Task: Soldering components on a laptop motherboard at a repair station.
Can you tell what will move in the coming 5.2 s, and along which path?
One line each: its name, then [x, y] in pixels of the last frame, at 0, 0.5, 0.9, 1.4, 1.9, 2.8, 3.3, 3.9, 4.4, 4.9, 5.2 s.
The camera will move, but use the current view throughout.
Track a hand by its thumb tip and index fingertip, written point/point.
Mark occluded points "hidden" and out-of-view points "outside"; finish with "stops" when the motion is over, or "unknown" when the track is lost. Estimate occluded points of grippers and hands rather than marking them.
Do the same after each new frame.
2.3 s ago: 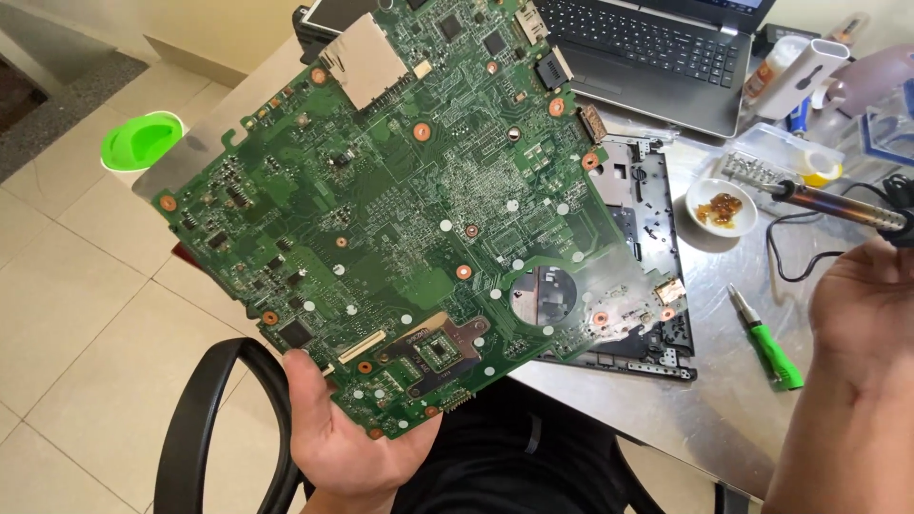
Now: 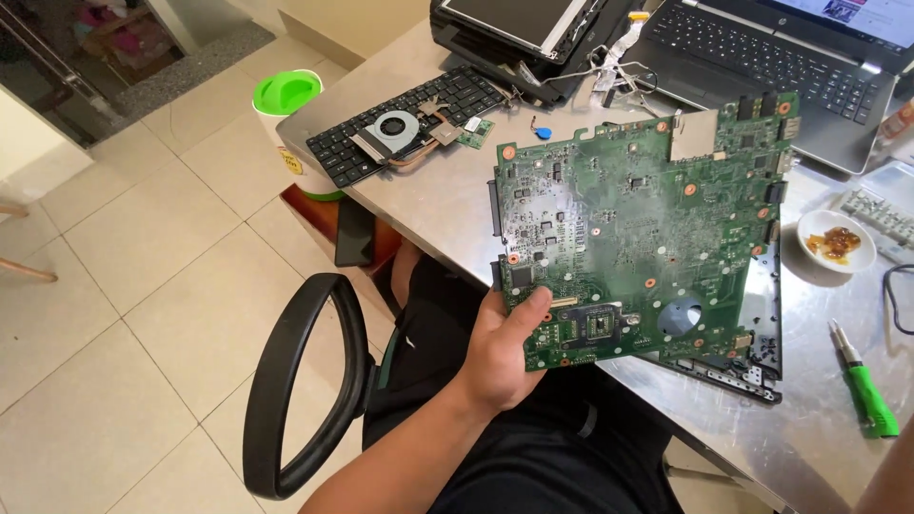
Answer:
green laptop motherboard: [636, 236] [604, 237] [603, 226] [604, 219] [605, 223] [556, 205] [565, 204] [568, 186] [570, 191] stops
green-handled soldering iron: hidden hidden hidden [819, 247] [820, 246] [694, 269] [675, 274] [676, 275] [684, 279] stops
left hand: [544, 293]/[543, 294] [526, 282]/[518, 278] [564, 304]/[564, 275] [572, 315]/[574, 298] [578, 315]/[581, 285] [556, 295]/[538, 251] [560, 291]/[537, 238] [557, 277]/[541, 234] [558, 288]/[537, 240] stops

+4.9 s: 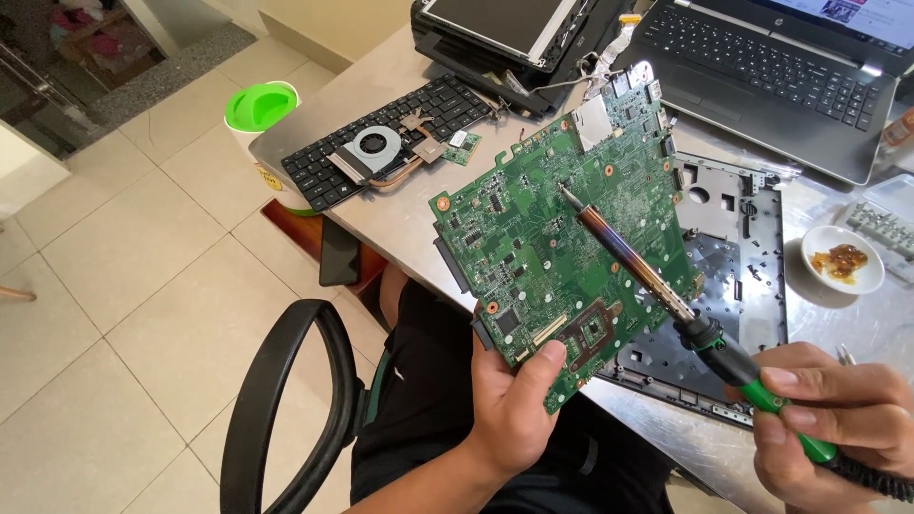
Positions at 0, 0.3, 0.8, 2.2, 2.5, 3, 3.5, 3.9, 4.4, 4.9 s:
green laptop motherboard: [564, 236] [565, 236] [551, 230] [560, 244] [570, 241] [568, 243] [572, 258] [569, 260] [634, 270] [645, 276]
green-handled soldering iron: [694, 328] [694, 331] [692, 337] [777, 294] [756, 300] [748, 319] outside outside outside outside
left hand: [551, 346]/[525, 288] [554, 347]/[528, 285] [542, 343]/[511, 285] [501, 292]/[497, 263] [506, 301]/[502, 271] [502, 298]/[501, 284] [507, 303]/[504, 275] [511, 310]/[506, 271] [585, 284]/[574, 253] [577, 310]/[567, 283]
right hand: [764, 417]/[800, 417] [762, 425]/[799, 428] [768, 422]/[809, 430] [892, 340]/[901, 346] [853, 338]/[880, 342] [854, 365]/[885, 357] outside outside outside outside

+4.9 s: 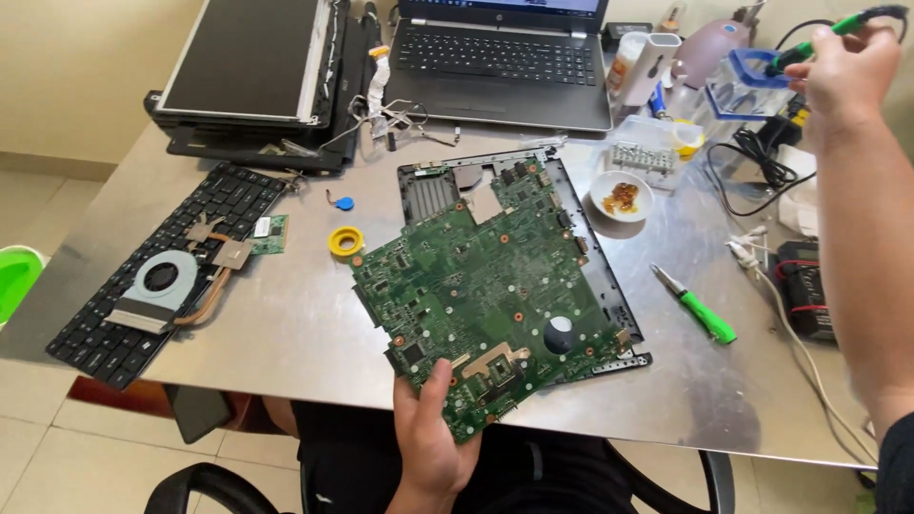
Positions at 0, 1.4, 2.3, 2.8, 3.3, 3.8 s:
green laptop motherboard: [486, 297] [621, 274] [611, 264] [611, 268] [623, 275] [668, 313]
green-handled soldering iron: [803, 50] hidden hidden [851, 89] stops
left hand: [442, 362]/[426, 333] [511, 417]/[453, 329] [515, 374]/[492, 389] [516, 383]/[509, 349] [529, 408]/[503, 371] [574, 476]/[560, 456]
right hand: [830, 29]/[844, 29] [647, 410]/[651, 368] [622, 402]/[633, 413] [620, 408]/[640, 425] [612, 410]/[631, 408] [632, 418]/[615, 384]

